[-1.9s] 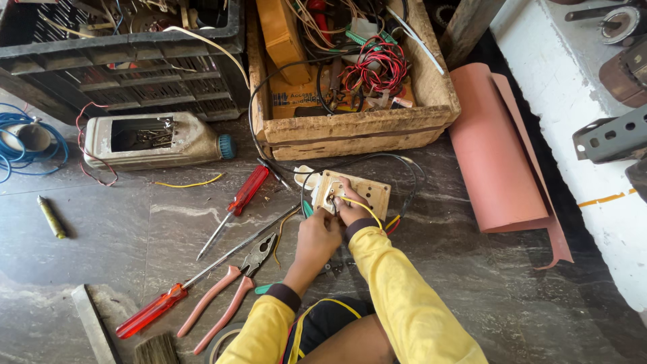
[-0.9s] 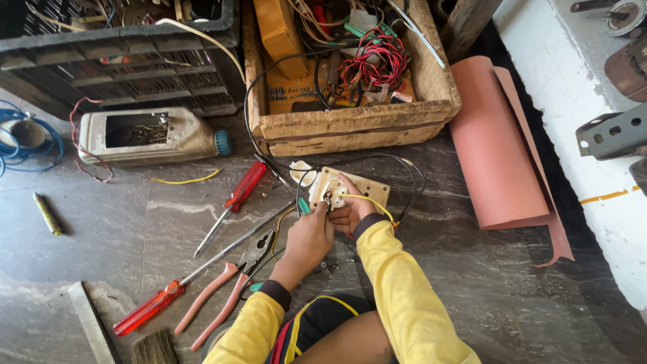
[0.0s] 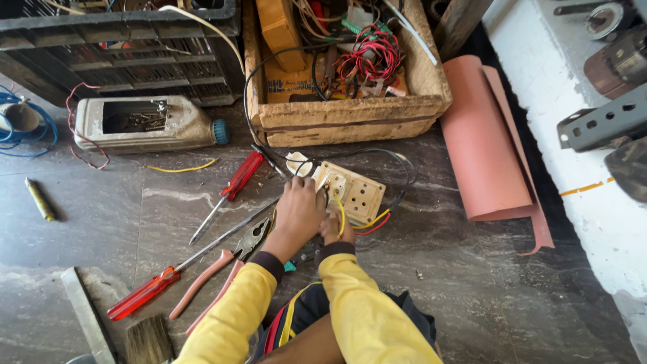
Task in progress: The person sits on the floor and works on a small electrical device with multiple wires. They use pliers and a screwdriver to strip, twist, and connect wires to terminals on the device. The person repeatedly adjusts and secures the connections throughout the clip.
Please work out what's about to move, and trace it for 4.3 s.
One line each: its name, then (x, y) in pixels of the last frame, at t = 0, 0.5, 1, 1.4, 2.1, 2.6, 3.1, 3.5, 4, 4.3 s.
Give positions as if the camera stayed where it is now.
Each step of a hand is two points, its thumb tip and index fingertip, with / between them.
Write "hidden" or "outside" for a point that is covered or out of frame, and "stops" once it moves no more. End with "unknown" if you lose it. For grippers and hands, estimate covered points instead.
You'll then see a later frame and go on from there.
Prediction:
white plug with yellow lead: (335, 186) (325, 174) (322, 178) (334, 177) (317, 195) (314, 195) (319, 198) (316, 179) hidden hidden
left hand: (324, 189)/(312, 185) (344, 204)/(324, 181) (352, 208)/(322, 186) (340, 182)/(319, 175) (315, 178)/(327, 196) (310, 178)/(322, 191) (317, 178)/(325, 182) (331, 186)/(322, 178) (338, 200)/(334, 178) (337, 203)/(336, 176)
right hand: (335, 203)/(328, 197) (332, 217)/(322, 220) (329, 221)/(346, 214) (331, 221)/(355, 204) (326, 202)/(324, 192) (308, 214)/(326, 187) (315, 209)/(330, 187) (326, 218)/(320, 205) (317, 225)/(310, 216) (314, 228)/(302, 217)

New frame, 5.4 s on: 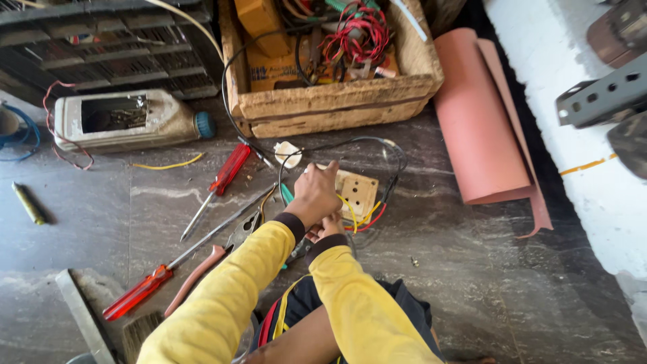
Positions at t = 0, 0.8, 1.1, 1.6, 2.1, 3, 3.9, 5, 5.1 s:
white plug with yellow lead: hidden hidden hidden hidden (316, 158) (317, 150) (319, 147) (304, 146) (300, 143)
beige socket board: (349, 194) (348, 190) (342, 191) (340, 182) stops
long black wire: (344, 142) (338, 135) (335, 135) (283, 164) (280, 173) (320, 186) (312, 166) (300, 167) (297, 166)
left hand: (335, 202)/(334, 166) (339, 198)/(328, 172) (336, 199)/(313, 173) (347, 191)/(320, 174) (328, 165)/(303, 150) (315, 159)/(306, 146) (317, 168)/(308, 142) (307, 165)/(292, 138) (303, 165)/(287, 137)
right hand: (318, 197)/(324, 195) (336, 191)/(327, 197) (326, 198)/(320, 203) (334, 187)/(326, 191) (349, 177)/(326, 168) (389, 173)/(360, 153) (362, 180)/(352, 166) (363, 193)/(356, 202) (350, 198)/(347, 207)

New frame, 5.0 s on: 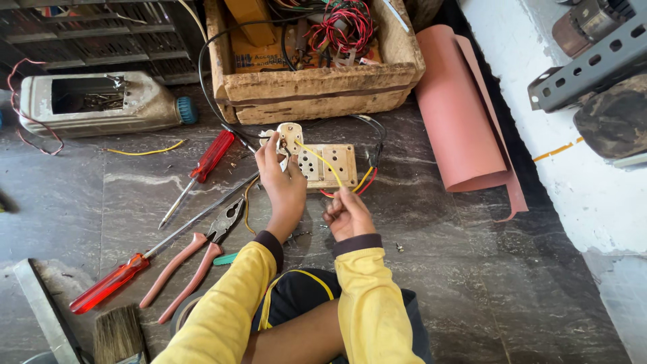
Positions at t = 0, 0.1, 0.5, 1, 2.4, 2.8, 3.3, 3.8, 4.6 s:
white plug with yellow lead: (289, 138) (284, 135) (292, 138) (307, 155) stops
long black wire: (285, 159) (282, 158) (289, 158) (311, 214) (311, 214) (311, 214) (332, 223) (322, 250) (312, 255)
left hand: (292, 159)/(276, 131) (287, 160)/(272, 131) (295, 161)/(283, 135) (265, 157)/(251, 144) (254, 220)/(258, 216) (252, 224)/(259, 215) (262, 229)/(259, 214) (251, 237)/(261, 217) (320, 144)/(325, 118)
right hand: (347, 188)/(340, 197) (334, 194)/(331, 203) (327, 203)/(321, 207) (369, 189)/(361, 196) (422, 192)/(405, 180) (415, 186)/(396, 175) (410, 178)/(401, 166) (364, 181)/(346, 175) (355, 187)/(337, 187)

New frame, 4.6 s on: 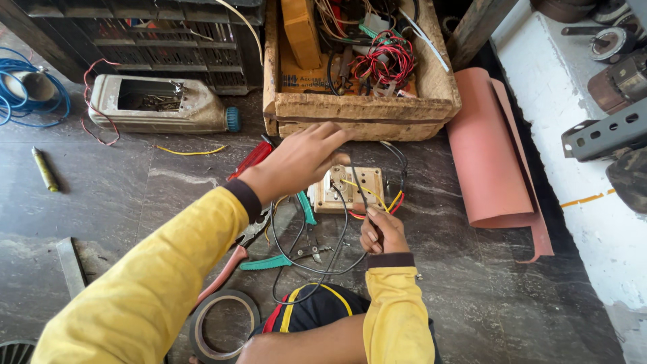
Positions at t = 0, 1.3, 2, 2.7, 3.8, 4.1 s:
green-handled wire stripper: (306, 248) (306, 248) (306, 248) (306, 248) (298, 222) (304, 223)
long black wire: (329, 272) (287, 298) (304, 293) (301, 296) (295, 300) (293, 304)
left hand: (348, 164)/(356, 141) (343, 199)/(331, 196) (353, 207)/(345, 202) (279, 241)/(274, 234) (285, 249)/(273, 245) (286, 240)/(278, 240)
right hand: (374, 211)/(356, 208) (332, 210)/(327, 204) (346, 201)/(335, 199) (350, 220)/(347, 200) (347, 228)/(343, 206) (350, 226)/(345, 210)

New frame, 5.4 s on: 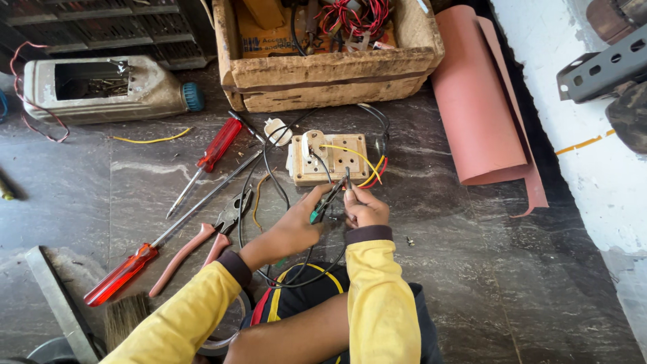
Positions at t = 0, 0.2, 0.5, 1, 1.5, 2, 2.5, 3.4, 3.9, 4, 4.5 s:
green-handled wire stripper: (327, 201) (327, 199) (322, 203) (316, 199) (322, 201) (323, 202) (323, 201) (333, 202) (336, 203) (332, 204) (342, 207)
long black wire: (295, 284) (296, 285) (300, 286) (301, 285) (304, 285) (304, 285) (305, 285) (305, 290) (307, 297) (302, 299) (311, 302)
left hand: (327, 228)/(334, 185) (326, 224)/(333, 182) (322, 219)/(331, 183) (316, 217)/(328, 182) (317, 218)/(331, 184) (314, 222)/(328, 189) (313, 224)/(326, 188) (327, 221)/(331, 194) (335, 219)/(334, 197) (334, 220)/(334, 199) (333, 236)/(335, 215)
right hand: (345, 194)/(344, 182) (349, 192)/(347, 182) (348, 190)/(349, 184) (346, 187)/(344, 186) (353, 186)/(350, 185) (350, 187)/(348, 185) (350, 185)/(347, 183) (363, 184)/(356, 184) (367, 187)/(360, 183) (364, 189)/(357, 184) (365, 198)/(364, 200)

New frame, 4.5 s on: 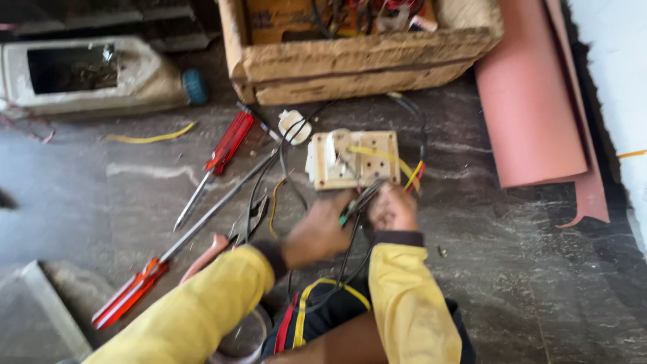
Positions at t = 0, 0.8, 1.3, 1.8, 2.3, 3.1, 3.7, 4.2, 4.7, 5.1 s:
green-handled wire stripper: (360, 202) (345, 186) (334, 181) (337, 182) (339, 189) (328, 179) (332, 189) (337, 193) (338, 194) (341, 204)
long black wire: (326, 295) (305, 278) (287, 276) (295, 281) (294, 287) (293, 255) (303, 259) (309, 265) (312, 267) hidden
left hand: (349, 230)/(351, 207) (333, 209)/(338, 178) (322, 205)/(327, 176) (326, 208)/(330, 181) (323, 211)/(336, 186) (327, 191)/(313, 190) (324, 214)/(312, 201) (329, 215)/(322, 203) (336, 214)/(326, 203) (338, 212)/(333, 208)
right hand: (382, 188)/(381, 190) (369, 170)/(367, 173) (361, 167)/(358, 166) (366, 167)/(365, 171) (369, 172)/(369, 178) (354, 161)/(358, 172) (354, 168)/(355, 171) (360, 171)/(359, 172) (364, 172)/(362, 173) (368, 168)/(370, 173)

